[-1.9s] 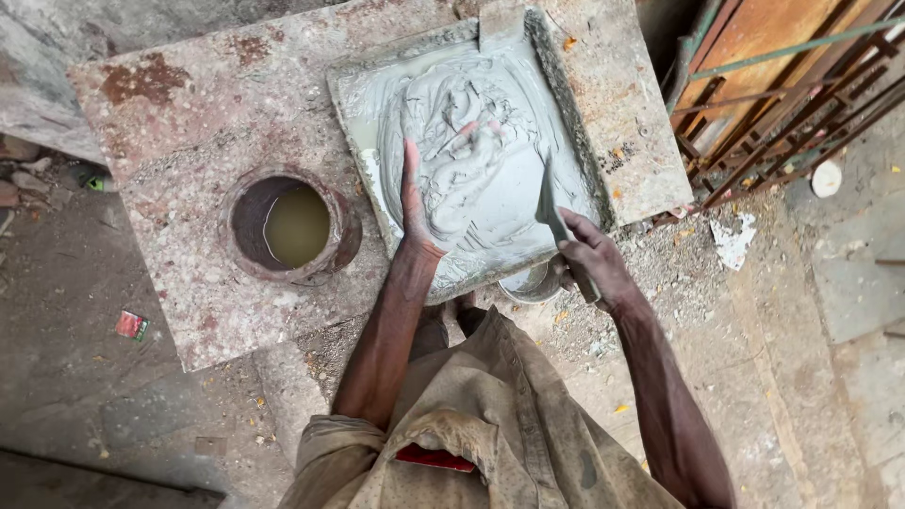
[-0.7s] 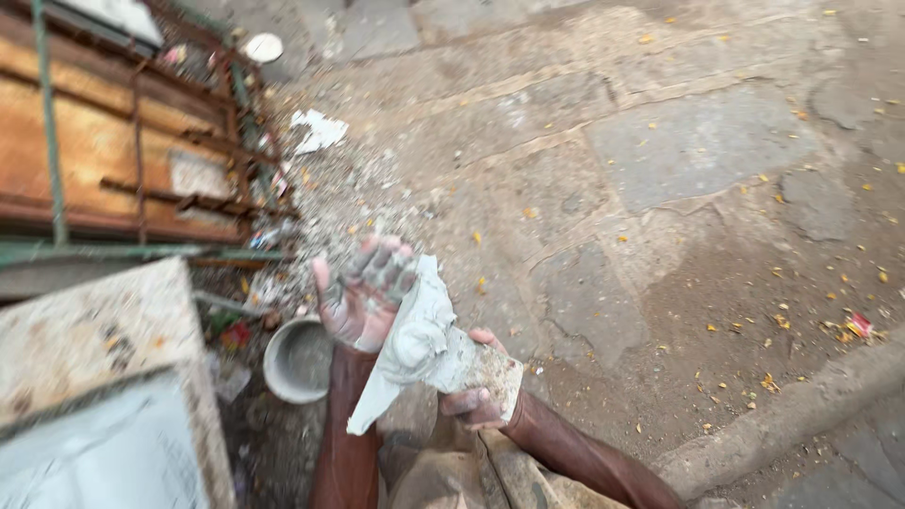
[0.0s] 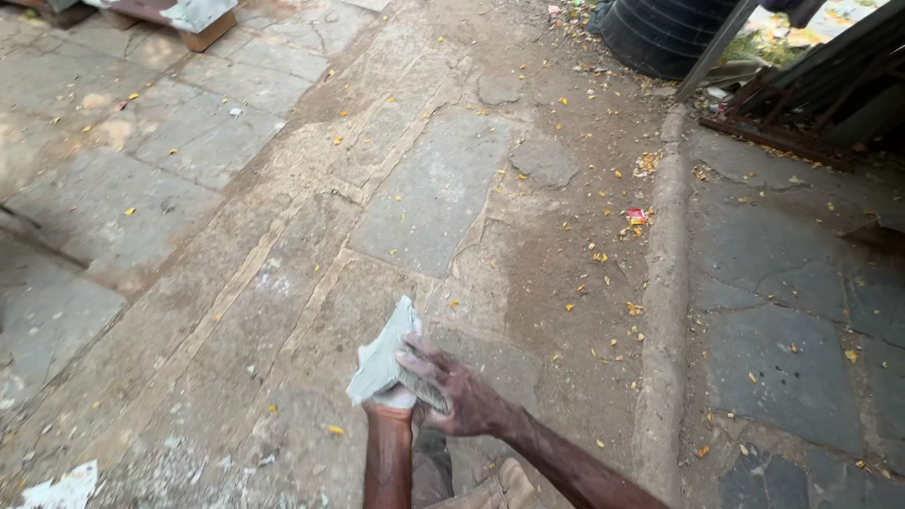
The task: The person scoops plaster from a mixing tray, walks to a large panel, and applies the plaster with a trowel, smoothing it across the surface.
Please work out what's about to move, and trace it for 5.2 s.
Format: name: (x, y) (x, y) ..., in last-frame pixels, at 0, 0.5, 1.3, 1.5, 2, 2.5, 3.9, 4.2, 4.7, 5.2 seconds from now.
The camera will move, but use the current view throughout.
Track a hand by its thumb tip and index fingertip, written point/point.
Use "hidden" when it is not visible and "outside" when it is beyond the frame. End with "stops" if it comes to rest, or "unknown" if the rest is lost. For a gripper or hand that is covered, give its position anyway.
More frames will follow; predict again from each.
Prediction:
T-shaped metal trowel: (399, 362) (384, 107) outside outside outside outside hidden hidden outside outside
lump of grey plaster: (379, 379) (357, 122) outside outside outside outside outside outside outside outside
left hand: (353, 354)/(392, 325) (329, 106)/(360, 89) outside outside outside outside outside outside outside outside
right hand: (422, 417)/(403, 355) (392, 148)/(379, 103) outside outside outside outside unknown

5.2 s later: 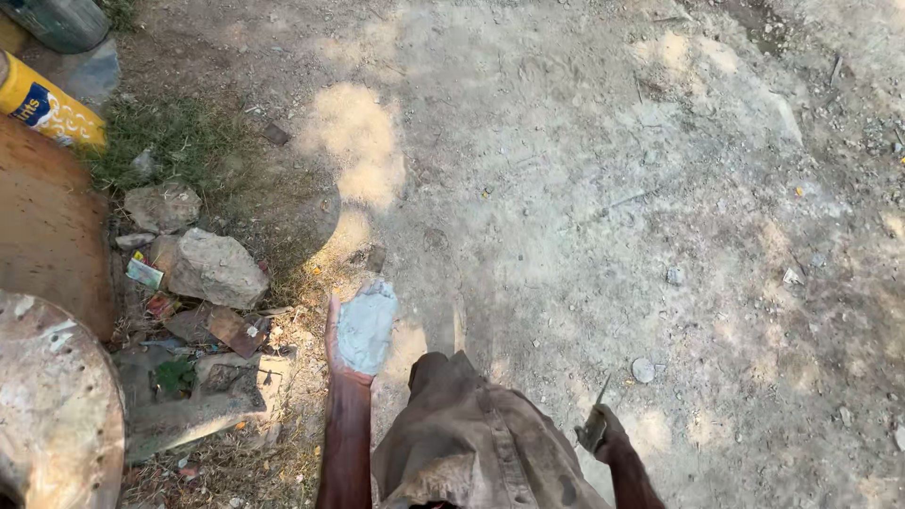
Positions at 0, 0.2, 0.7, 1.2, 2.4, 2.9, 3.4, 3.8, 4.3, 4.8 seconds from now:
T-shaped metal trowel: (595, 414) (593, 197) outside outside outside outside outside outside outside outside
lump of grey plaster: (365, 328) (369, 200) outside outside outside outside outside outside outside outside
left hand: (333, 295)/(373, 280) (339, 171)/(374, 163) outside outside outside outside outside outside outside outside
right hand: (594, 385)/(584, 397) (578, 206)/(579, 197) (549, 38)/(545, 50) outside outside outside outside outside outside outside

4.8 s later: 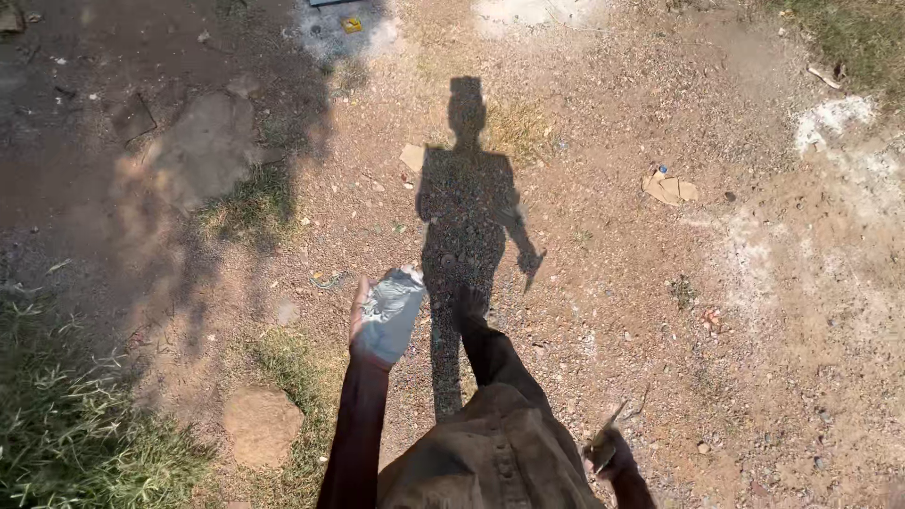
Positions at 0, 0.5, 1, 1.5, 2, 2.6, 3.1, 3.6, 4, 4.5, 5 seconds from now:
T-shaped metal trowel: (605, 436) (556, 94) outside outside outside outside outside outside outside outside outside
lump of grey plaster: (389, 314) (382, 55) outside outside outside outside outside outside outside outside outside
left hand: (358, 279)/(400, 273) (353, 29)/(384, 22) outside outside outside outside outside outside outside outside outside
right hand: (599, 396)/(587, 400) (557, 83)/(551, 93) outside outside outside outside outside outside outside outside outside

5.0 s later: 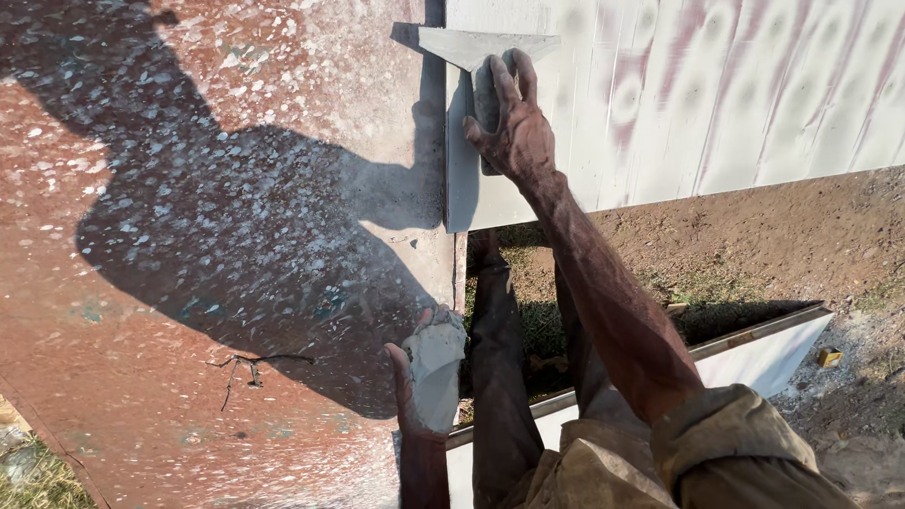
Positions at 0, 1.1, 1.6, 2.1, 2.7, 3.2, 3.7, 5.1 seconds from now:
T-shaped metal trowel: (485, 68) (463, 261) (562, 330) (596, 4) outside (568, 104) (526, 254) (716, 158)
lump of grey plaster: (436, 372) (397, 366) (522, 262) (482, 326) (502, 334) (486, 350) (443, 393) (727, 116)
left hand: (386, 348)/(430, 311) (343, 358)/(381, 303) (465, 232)/(531, 200) (448, 293)/(475, 268) (467, 305)/(491, 285) (447, 324)/(476, 290) (397, 382)/(427, 333) (552, 272)/(565, 253)
right hand: (467, 122)/(502, 55) (444, 299)/(470, 257) (582, 362)/(566, 306) (579, 44)/outside (557, 6)/outside (548, 153)/(580, 93) (502, 288)/(534, 253) (742, 194)/(687, 163)

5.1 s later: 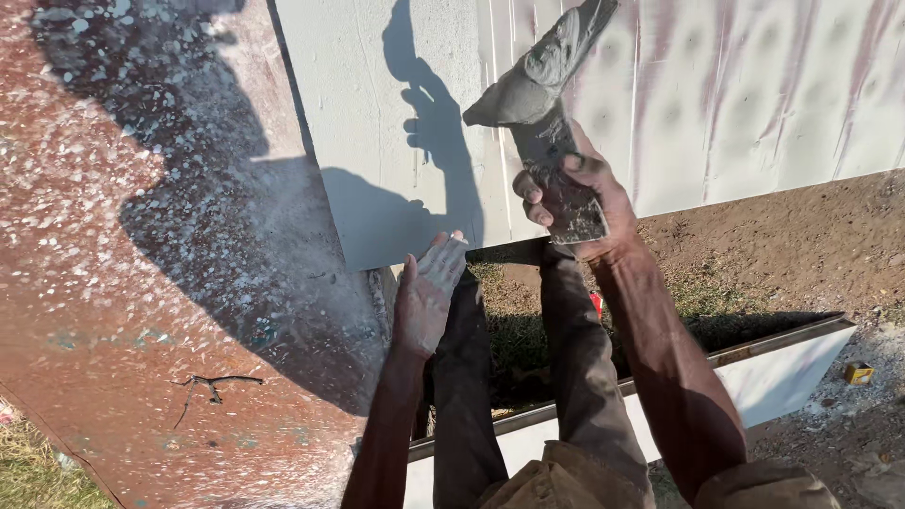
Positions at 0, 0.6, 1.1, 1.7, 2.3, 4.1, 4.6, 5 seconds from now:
T-shaped metal trowel: (543, 120) (514, 12) (515, 61) (482, 272) (464, 336) hidden (530, 243) (428, 6)
lump of grey plaster: (544, 68) (508, 63) (488, 60) hidden hidden (434, 336) (420, 308) (440, 345)
left hand: (416, 259)/(449, 238) (437, 322)/(467, 303) (434, 315)/(466, 293) (378, 367)/(404, 344) (422, 267)/(480, 242) (369, 319)/(413, 272) (349, 270)/(408, 223) (382, 319)/(427, 279)
right hand: (569, 161)/(522, 129) (507, 25)/(525, 8) (510, 111)/(528, 43) (464, 306)/(488, 269) (486, 381)/(468, 337) unknown

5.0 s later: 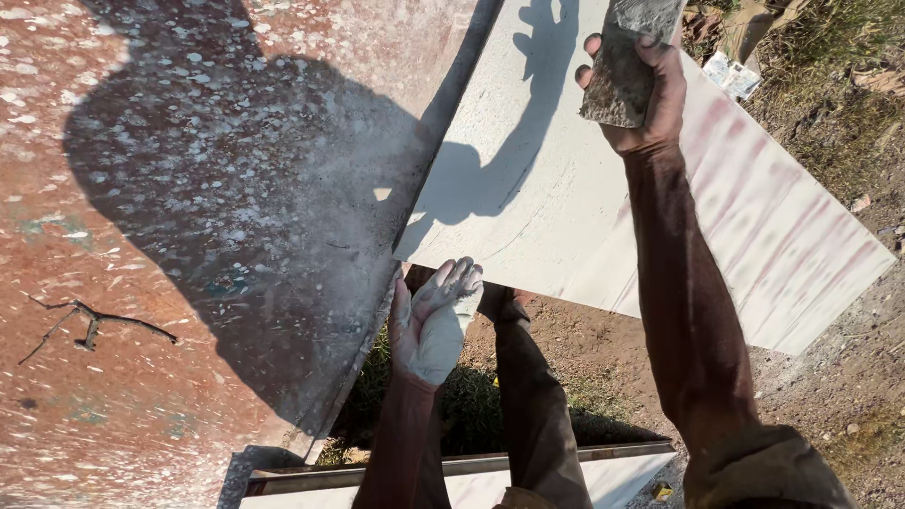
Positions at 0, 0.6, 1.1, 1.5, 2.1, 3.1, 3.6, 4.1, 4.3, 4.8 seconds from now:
T-shaped metal trowel: (636, 28) (565, 90) (571, 271) (572, 42) (550, 25) (472, 198) (517, 360) (593, 372) (642, 358) (693, 417)
lump of grey plaster: (444, 334) (432, 392) (425, 427) (425, 417) (422, 414) (396, 434) (422, 347) (584, 321) (635, 328) (663, 390)
left hand: (395, 283)/(453, 263) (386, 349)/(437, 327) (383, 383)/(428, 362) (391, 368)/(434, 355) (389, 363)/(431, 352) (363, 381)/(409, 367) (410, 300)/(456, 287) (528, 289)/(590, 263) (591, 284)/(652, 263) (670, 308)/(686, 316)
right hand: (646, 46)/(629, 32) (575, 118)/(544, 103) (611, 304)/(567, 273) (541, 78)/(586, 25) (525, 39)/(563, 8) (449, 237)/(479, 199) (553, 412)/(517, 353) (595, 410)/(630, 364) (647, 399)/(652, 347) (733, 414)/(680, 412)

